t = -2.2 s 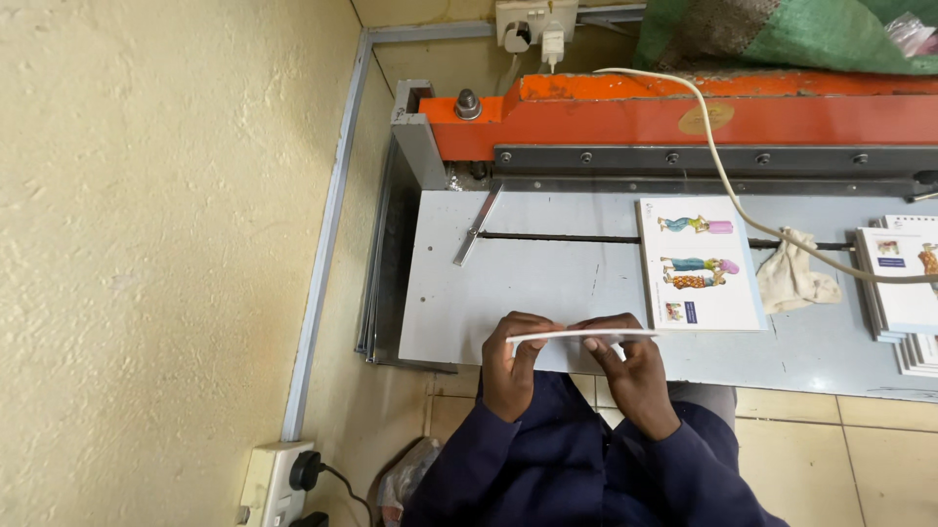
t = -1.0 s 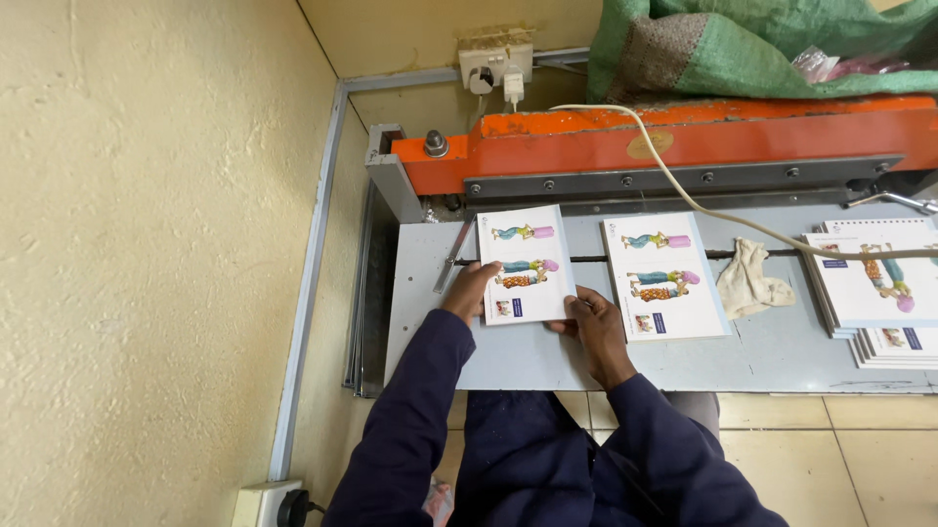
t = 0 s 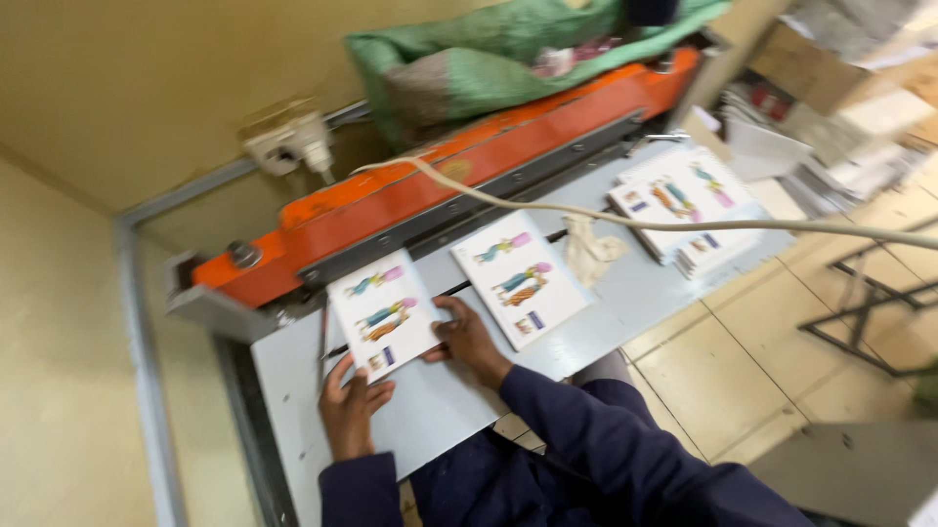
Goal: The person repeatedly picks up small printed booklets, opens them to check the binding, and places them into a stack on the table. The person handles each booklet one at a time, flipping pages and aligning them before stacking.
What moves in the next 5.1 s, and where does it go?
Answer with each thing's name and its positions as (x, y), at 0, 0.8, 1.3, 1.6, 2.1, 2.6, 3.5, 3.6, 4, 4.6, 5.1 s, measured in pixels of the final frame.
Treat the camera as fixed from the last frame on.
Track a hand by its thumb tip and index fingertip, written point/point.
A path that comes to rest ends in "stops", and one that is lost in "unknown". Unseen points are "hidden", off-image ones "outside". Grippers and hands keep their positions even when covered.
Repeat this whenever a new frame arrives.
white illustrated booklet: (385, 315) (391, 304) (389, 305) (391, 305) (389, 306) (417, 343) (579, 287) (634, 245) (695, 175) (684, 189) (684, 189)
left hand: (362, 367)/(355, 354) (368, 357)/(350, 353) (367, 362)/(346, 352) (368, 359)/(349, 352) (363, 358)/(348, 351) (399, 408)/(387, 388) (545, 392)/(541, 357) (497, 387)/(495, 358) (445, 384)/(455, 369) (466, 359)/(472, 349) (488, 343)/(484, 326)
right hand: (433, 323)/(430, 306) (435, 314)/(436, 299) (437, 315)/(438, 300) (438, 315)/(439, 300) (436, 314)/(437, 300) (470, 350)/(461, 337) (638, 318)/(634, 302) (693, 276)/(692, 287) (735, 209)/(767, 217) (552, 323)/(545, 302) (558, 315)/(552, 304)

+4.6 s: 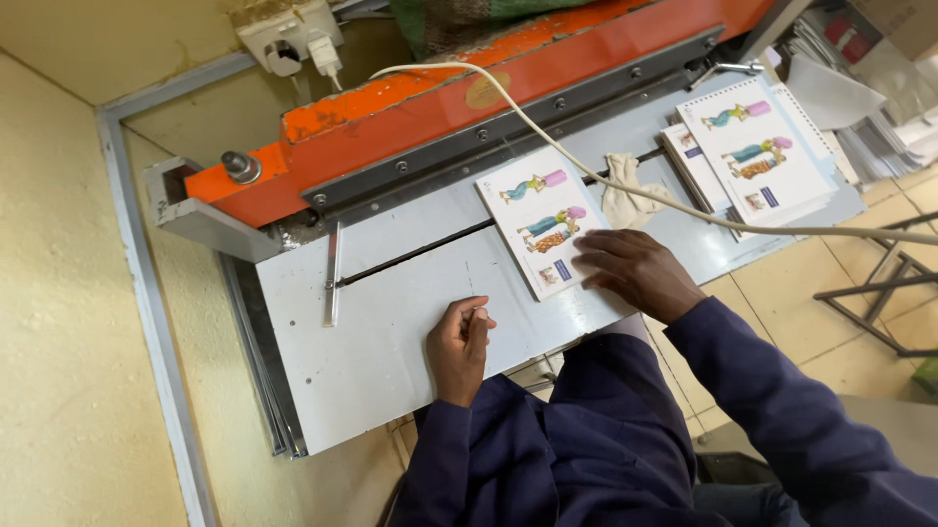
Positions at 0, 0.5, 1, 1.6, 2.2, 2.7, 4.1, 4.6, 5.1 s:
left hand: (481, 311)/(488, 301) (508, 297)/(504, 278) (563, 271)/(556, 260) (562, 273)/(554, 260) (550, 268)/(549, 256) (553, 273)/(550, 259) (549, 271)/(551, 260) (548, 273)/(550, 263) (555, 279)/(551, 264)
right hand: (580, 285)/(575, 261) (586, 277)/(580, 264) (592, 260)/(581, 242) (600, 267)/(599, 258) (595, 272)/(600, 257) (602, 252)/(605, 255) (613, 256)/(631, 252) (596, 269)/(602, 258) (602, 250)/(608, 254)

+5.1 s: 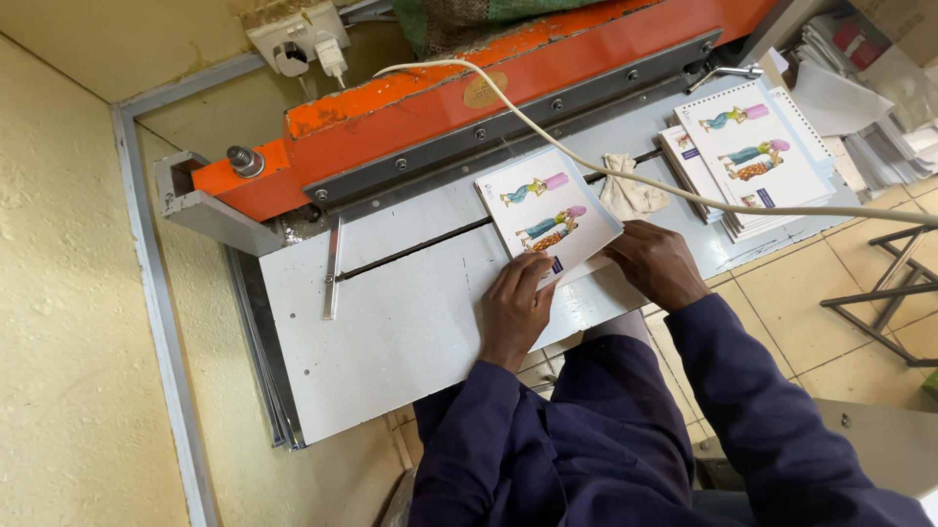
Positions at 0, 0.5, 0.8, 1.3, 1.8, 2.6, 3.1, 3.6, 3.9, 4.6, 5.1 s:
left hand: (555, 277)/(551, 262) (531, 267)/(534, 255) (521, 263)/(526, 251) (541, 269)/(543, 261) (539, 267)/(543, 261) (543, 267)/(547, 262) (545, 264)/(548, 259) (541, 262)/(544, 256) (541, 263)/(543, 255) (555, 268)/(551, 259) (551, 266)/(548, 259)
right hand: (603, 249)/(609, 253) (588, 269)/(588, 248) (591, 270)/(588, 254) (580, 255)/(591, 231) (573, 252)/(591, 227) (571, 258)/(594, 231) (574, 259)/(594, 229) (589, 273)/(595, 256) (588, 269)/(598, 255) (581, 259)/(602, 235) (588, 249)/(576, 253)

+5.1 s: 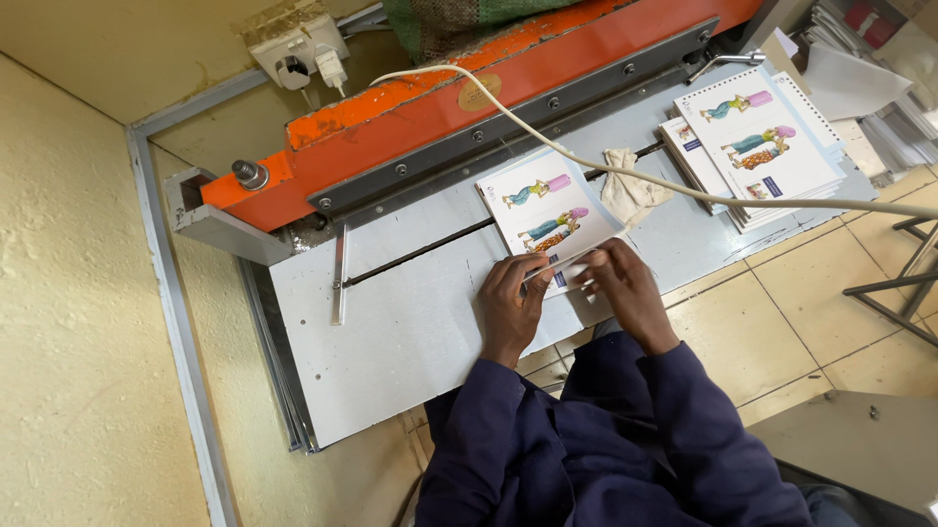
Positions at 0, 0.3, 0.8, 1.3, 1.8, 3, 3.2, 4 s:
white illustrated booklet: (551, 214) (554, 223) (453, 322) (455, 348) (456, 352) (462, 328) (414, 349) (449, 346)
left hand: (551, 269)/(548, 261) (551, 280)/(545, 267) (415, 320)/(411, 294) (424, 359)/(413, 325) (415, 368)/(411, 350) (348, 415)/(329, 407) (376, 383)/(373, 333) (422, 363)/(418, 361)
right hand: (587, 250)/(576, 254) (582, 258)/(576, 260) (494, 362)/(500, 322) (469, 351)/(459, 296) (478, 347)/(471, 323) (466, 331)/(448, 334) (463, 331)/(445, 324) (458, 346)/(461, 335)

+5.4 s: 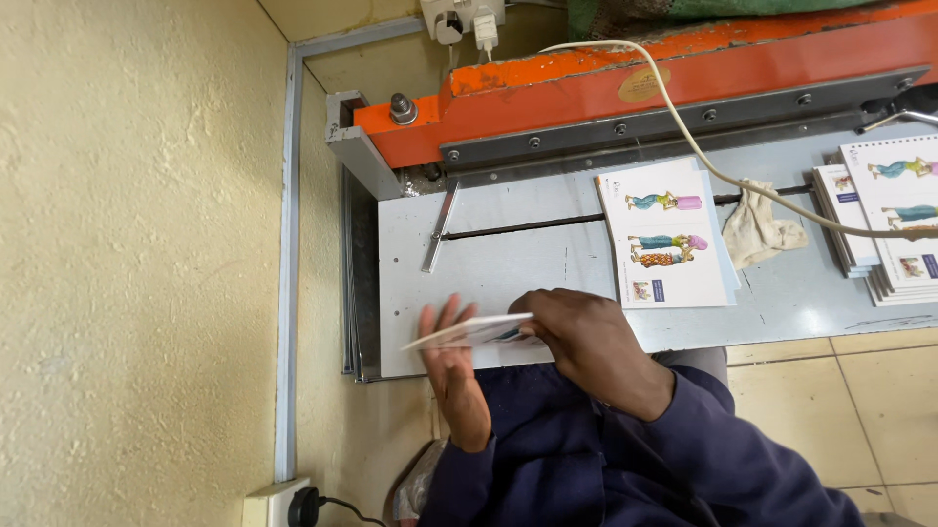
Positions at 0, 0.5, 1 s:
white illustrated booklet: (476, 332) (525, 324) (530, 328)
left hand: (455, 358)/(428, 309) (493, 338)/(494, 328) (505, 330)/(501, 330)
right hand: (521, 323)/(518, 322) (543, 326)/(540, 309) (542, 335)/(545, 327)

